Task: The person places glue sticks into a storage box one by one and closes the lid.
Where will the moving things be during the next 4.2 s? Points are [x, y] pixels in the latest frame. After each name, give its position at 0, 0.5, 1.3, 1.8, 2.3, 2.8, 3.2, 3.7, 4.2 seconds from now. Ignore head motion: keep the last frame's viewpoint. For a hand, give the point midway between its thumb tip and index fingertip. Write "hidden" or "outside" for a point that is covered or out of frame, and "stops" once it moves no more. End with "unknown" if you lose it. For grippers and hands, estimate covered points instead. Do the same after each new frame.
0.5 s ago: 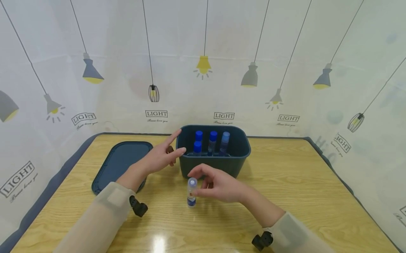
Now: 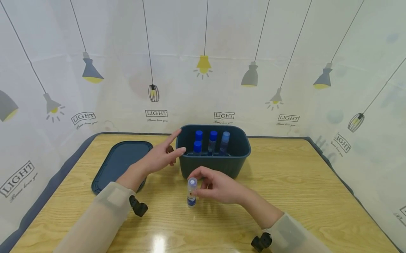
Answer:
white glue stick with clear cap: [192, 192] [198, 188] [229, 141] [230, 138] [218, 144] [215, 147] [213, 149] [215, 149] [217, 149]
right hand: [192, 184] [198, 180] [231, 133] [230, 131] [217, 141] [215, 144] stops

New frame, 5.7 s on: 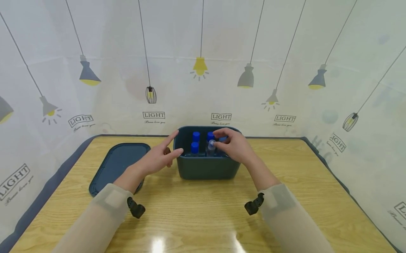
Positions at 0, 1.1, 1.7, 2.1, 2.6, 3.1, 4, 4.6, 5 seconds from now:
left hand: [183, 139] [182, 139] [171, 136] [133, 157] [103, 175] [102, 180] [99, 176] [101, 171] [103, 167]
right hand: [214, 138] [240, 141] stops

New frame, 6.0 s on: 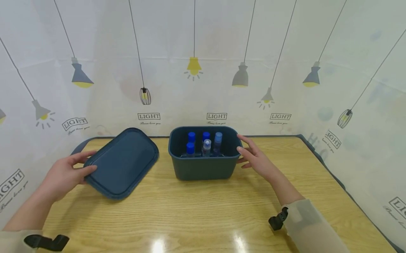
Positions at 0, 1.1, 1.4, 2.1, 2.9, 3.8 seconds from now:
dark blue storage box lid: [122, 163] [173, 111] [191, 113] [207, 129] [205, 140] [205, 142]
left hand: [103, 156] [153, 110] [172, 111] [187, 130] [185, 153] [181, 144]
right hand: [237, 140] [237, 140] [236, 140] [236, 130] [234, 150] [232, 144]

